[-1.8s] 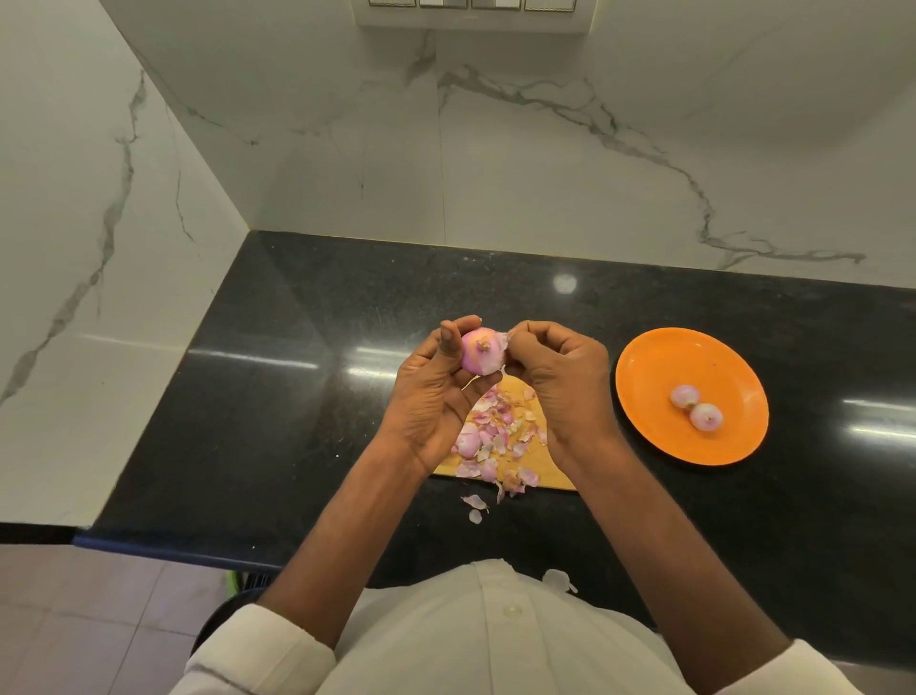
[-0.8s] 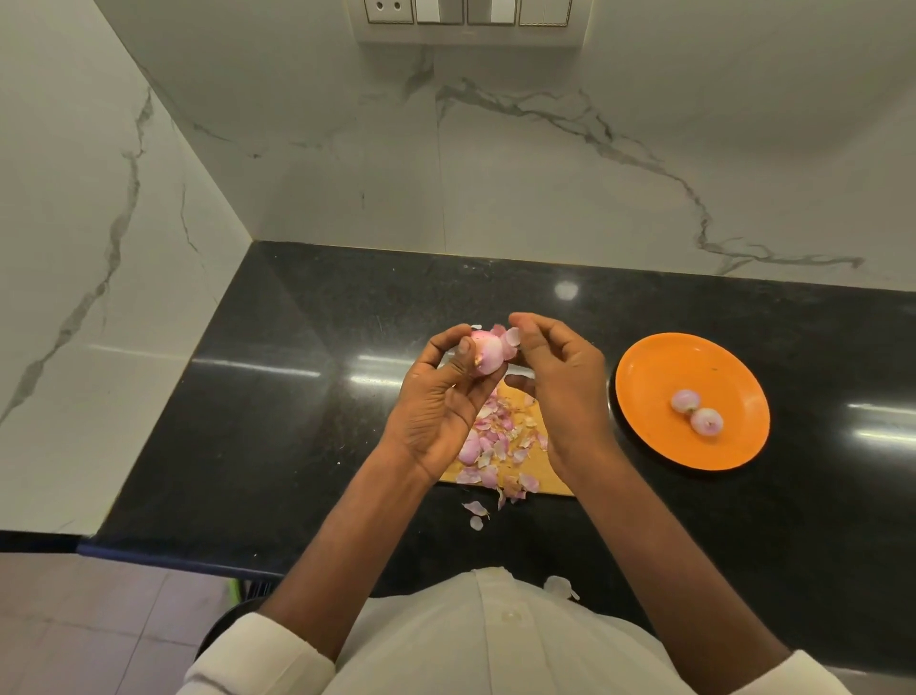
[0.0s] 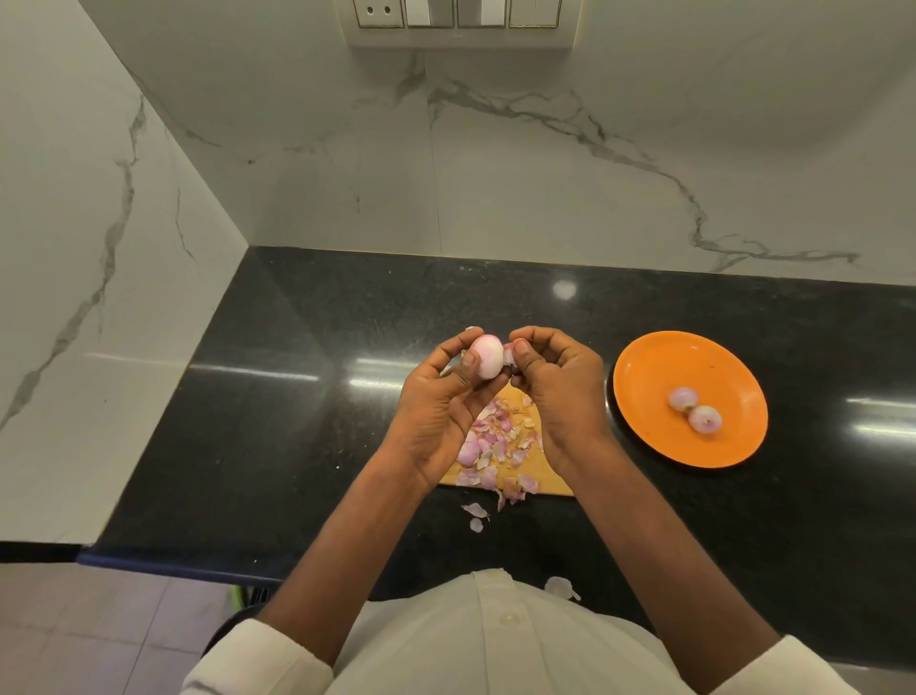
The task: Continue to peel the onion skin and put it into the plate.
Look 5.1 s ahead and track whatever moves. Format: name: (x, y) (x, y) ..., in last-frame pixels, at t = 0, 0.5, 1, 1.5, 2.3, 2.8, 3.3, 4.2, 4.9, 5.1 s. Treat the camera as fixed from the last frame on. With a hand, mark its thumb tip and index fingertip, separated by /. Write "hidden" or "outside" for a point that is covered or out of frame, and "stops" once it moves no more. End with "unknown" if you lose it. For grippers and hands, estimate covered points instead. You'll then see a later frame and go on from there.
small pink onion: (485, 355) (480, 359) (474, 366) (473, 362) (472, 363) (474, 367) (474, 369) (448, 391) (454, 367) (449, 346)
left hand: (476, 357)/(481, 339) (460, 358)/(475, 338) (460, 359)/(466, 339) (460, 357)/(463, 338) (460, 354)/(462, 339) (466, 361)/(465, 345) (467, 364)/(465, 346) (428, 382)/(434, 365) (433, 354)/(442, 339) (426, 340)/(435, 323)
right hand: (519, 349)/(512, 337) (523, 350)/(503, 353) (486, 362)/(487, 342) (495, 348)/(496, 342) (491, 349)/(494, 343) (485, 360)/(494, 364) (489, 361)/(494, 361) (460, 377)/(458, 370) (464, 353)/(471, 352) (466, 325)/(465, 315)

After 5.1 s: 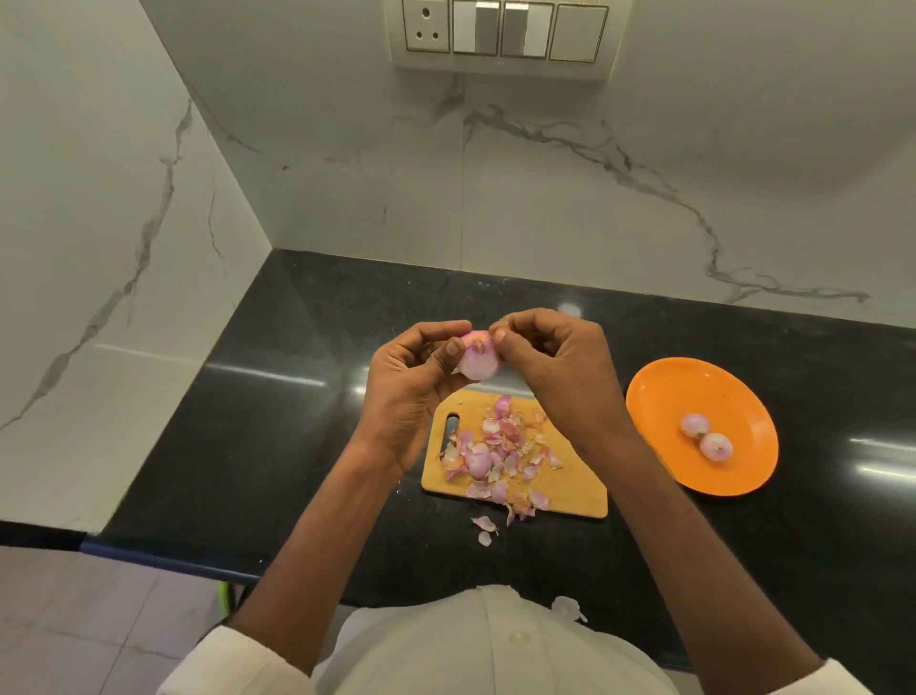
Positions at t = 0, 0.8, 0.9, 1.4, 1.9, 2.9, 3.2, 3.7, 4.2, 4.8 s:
small pink onion: (478, 355) (505, 334) (509, 330) (525, 326) (516, 319) (505, 321) (501, 323) (499, 320) (518, 320) (475, 344)
left hand: (455, 348)/(464, 332) (485, 334)/(482, 316) (489, 331)/(485, 314) (516, 328)/(509, 310) (502, 328)/(493, 309) (511, 331)/(496, 303) (509, 341)/(496, 310) (503, 338)/(492, 305) (517, 334)/(503, 303) (456, 338)/(475, 326)
right hand: (497, 336)/(496, 326) (535, 310)/(522, 304) (540, 310)/(526, 304) (545, 310)/(545, 297) (564, 300)/(546, 292) (519, 324)/(523, 303) (515, 329)/(519, 310) (527, 327)/(521, 303) (551, 309)/(544, 303) (534, 338)/(522, 338)

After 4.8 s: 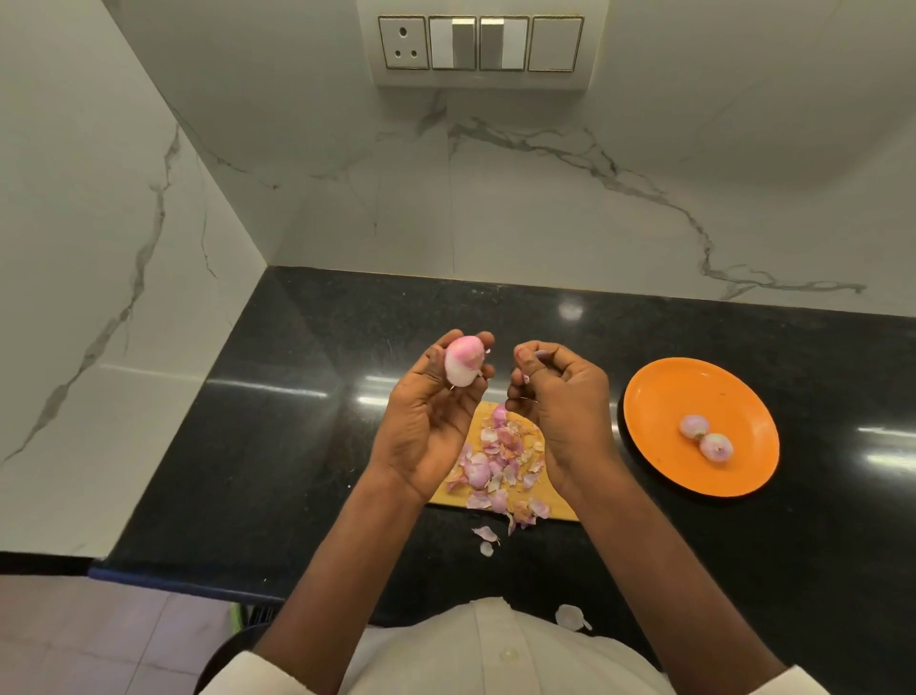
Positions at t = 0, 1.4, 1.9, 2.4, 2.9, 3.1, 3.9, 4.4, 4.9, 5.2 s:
small pink onion: (464, 360) (479, 372) (475, 366) (480, 371) (474, 356) (487, 359) (491, 362) (472, 377) (474, 391) (477, 390)
left hand: (445, 354)/(463, 342) (473, 367)/(470, 350) (469, 363)/(463, 345) (478, 371)/(464, 365) (457, 362)/(454, 347) (472, 367)/(470, 343) (491, 376)/(487, 355) (454, 359)/(482, 352) (465, 363)/(497, 371) (471, 361)/(503, 365)
right hand: (523, 351)/(510, 351) (491, 354)/(495, 353) (486, 360)/(487, 340) (482, 368)/(499, 368) (499, 363)/(497, 344) (494, 364)/(495, 338) (507, 363)/(498, 340) (485, 372)/(488, 353) (480, 387)/(491, 389) (488, 378)/(499, 385)

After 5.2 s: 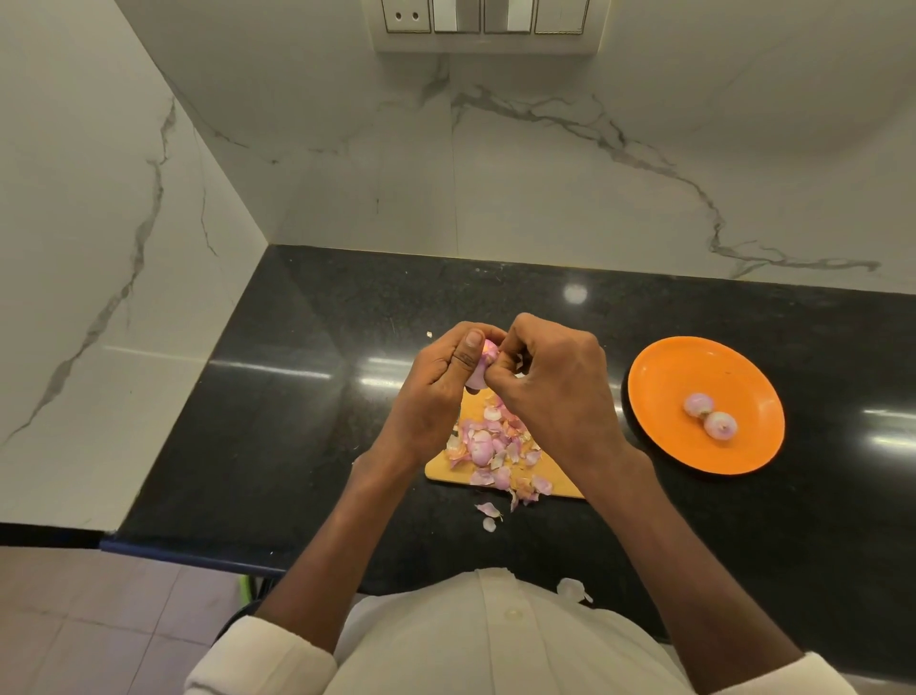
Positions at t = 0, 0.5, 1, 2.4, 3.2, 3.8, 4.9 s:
small pink onion: (481, 364) (459, 367) (458, 370) (469, 362) (484, 347) (492, 337) (478, 334)
left hand: (475, 334)/(507, 340) (453, 322)/(490, 351) (454, 327)/(479, 355) (480, 355)/(484, 375) (458, 322)/(499, 360) (463, 302)/(504, 362) (463, 320)/(480, 324)
right hand: (492, 353)/(503, 360) (469, 372)/(469, 340) (459, 387)/(470, 358) (494, 364)/(481, 346) (515, 351)/(512, 350) (516, 337)/(512, 335) (486, 352)/(497, 322)

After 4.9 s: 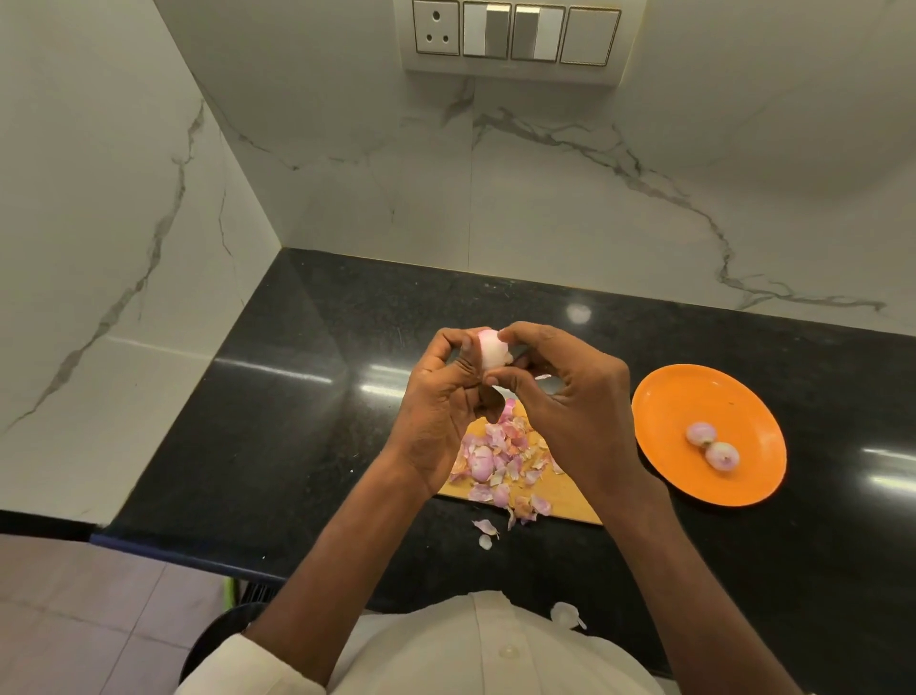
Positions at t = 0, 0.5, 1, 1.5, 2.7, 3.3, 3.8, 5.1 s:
small pink onion: (490, 351) (495, 345) (503, 344) (505, 346) (518, 348) (512, 357) (512, 351) (514, 382)
left hand: (476, 336)/(492, 341) (501, 361)/(486, 325) (504, 354)/(493, 321) (500, 358)/(496, 335) (498, 342)/(506, 337) (501, 337)/(510, 350) (488, 323)/(516, 345) (509, 343)/(517, 407)
right hand: (497, 370)/(509, 341) (524, 338)/(521, 325) (524, 349)/(528, 319) (521, 349)/(529, 318) (529, 363)/(535, 327) (527, 373)/(528, 362) (530, 354)/(533, 329) (513, 398)/(528, 381)

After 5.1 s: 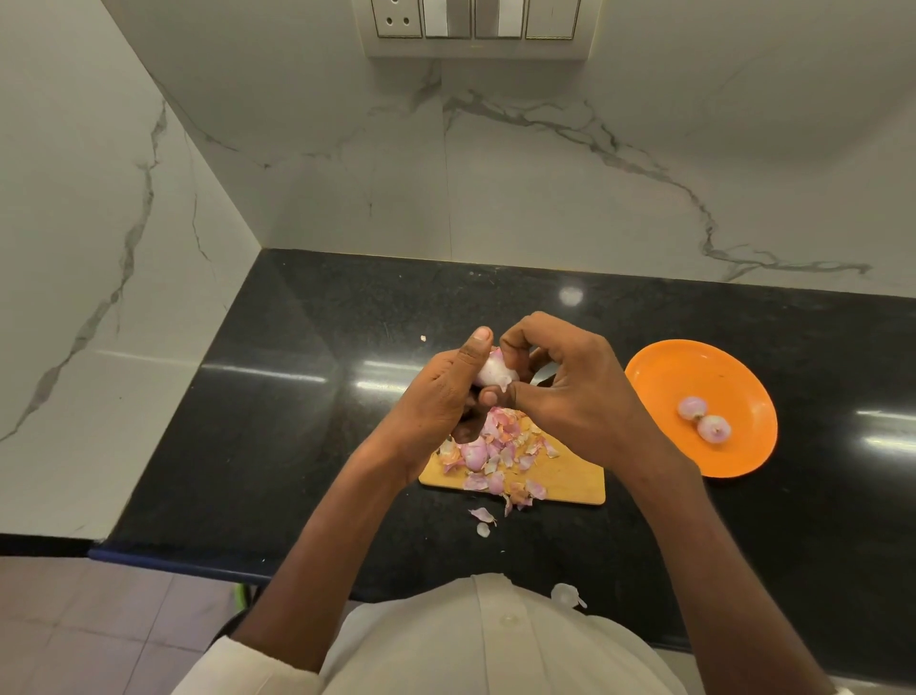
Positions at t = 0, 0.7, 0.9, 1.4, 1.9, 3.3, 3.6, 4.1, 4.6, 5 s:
small pink onion: (495, 370) (489, 353) (486, 361) (495, 367) (493, 359) (493, 341) (488, 329) (489, 336) (490, 342) (483, 350)
left hand: (487, 331)/(500, 394) (472, 312)/(497, 383) (469, 320)/(484, 390) (481, 329)/(491, 382) (475, 317)/(496, 369) (471, 321)/(510, 337) (473, 321)/(494, 303) (481, 339)/(484, 312) (472, 342)/(487, 315) (472, 350)/(484, 329)
right hand: (497, 386)/(509, 368) (496, 354)/(508, 333) (492, 362)/(508, 356) (481, 392)/(508, 363) (480, 382)/(510, 363) (501, 366)/(511, 329) (511, 325)/(512, 316) (527, 325)/(524, 309) (519, 335)/(513, 322) (511, 345)/(506, 324)

